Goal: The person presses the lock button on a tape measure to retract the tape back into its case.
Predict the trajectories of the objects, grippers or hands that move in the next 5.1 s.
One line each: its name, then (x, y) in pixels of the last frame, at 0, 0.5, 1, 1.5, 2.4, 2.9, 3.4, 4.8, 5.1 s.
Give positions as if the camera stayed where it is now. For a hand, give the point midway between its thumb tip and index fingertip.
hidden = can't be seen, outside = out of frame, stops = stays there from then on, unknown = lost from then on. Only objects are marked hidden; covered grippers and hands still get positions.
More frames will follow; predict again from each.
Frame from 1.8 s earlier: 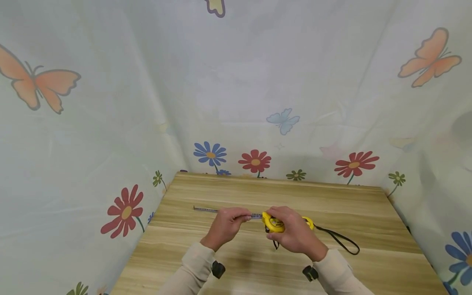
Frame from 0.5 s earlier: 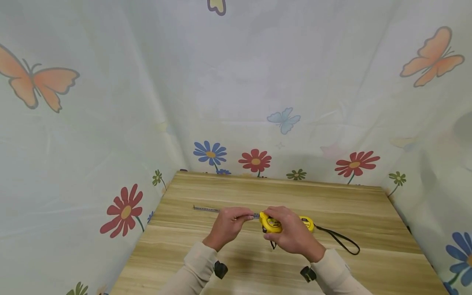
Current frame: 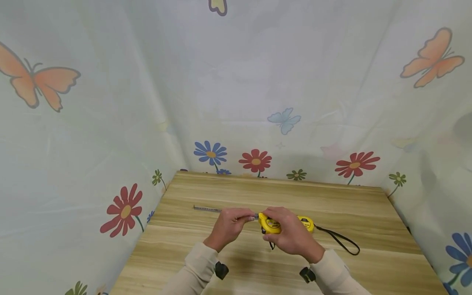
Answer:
yellow tape measure with black strap: (270, 223) (271, 224) (270, 223) (269, 224) (270, 223) (268, 223) (267, 225) (251, 242) (244, 245)
left hand: (250, 214) (251, 216) (251, 215) (251, 215) (251, 213) (252, 213) (258, 219) (244, 235) (237, 238)
right hand: (256, 222) (257, 223) (256, 223) (256, 223) (256, 222) (254, 223) (250, 225) (240, 240) (236, 243)

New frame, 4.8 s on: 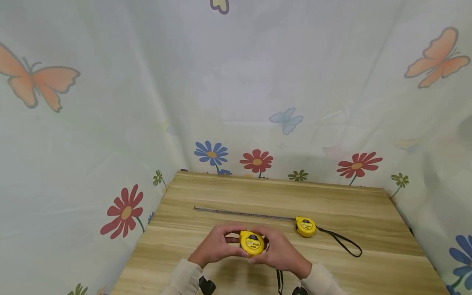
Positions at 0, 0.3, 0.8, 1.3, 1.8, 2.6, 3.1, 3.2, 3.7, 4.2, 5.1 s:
yellow tape measure with black strap: (252, 243) (245, 246) (233, 247) (227, 249) stops
yellow tape measure with black strap: (306, 227) (306, 227) (306, 227) (306, 227) (306, 227) (306, 227) (303, 223) (303, 224) (303, 221) (309, 217) (326, 210)
left hand: (245, 237) (238, 240) (227, 242) (221, 246) (218, 240) (195, 210) (197, 205) (197, 205) (195, 204) (193, 200) (191, 191)
right hand: (242, 242) (237, 245) (226, 246) (220, 249) (224, 241) (274, 219) (292, 220) (292, 222) (293, 222) (298, 218) (309, 214)

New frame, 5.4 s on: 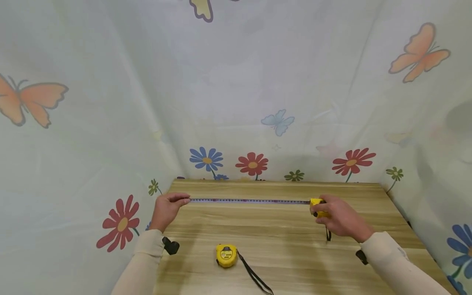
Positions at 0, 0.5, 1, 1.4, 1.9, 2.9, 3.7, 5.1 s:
right hand: (306, 215) (306, 204) (307, 205) (307, 205) (307, 206) (305, 206) stops

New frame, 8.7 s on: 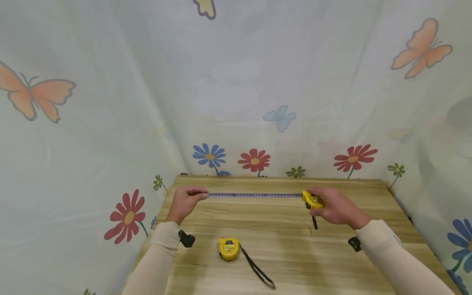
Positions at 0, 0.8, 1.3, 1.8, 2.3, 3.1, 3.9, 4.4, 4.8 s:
yellow tape measure with black strap: (313, 200) (313, 200) (312, 199) (311, 199) (310, 199) (310, 200) (307, 198) (304, 197) (300, 198)
right hand: (301, 199) (300, 199) (299, 199) (299, 198) (299, 199) (298, 199) (295, 198) (292, 197) (289, 198)

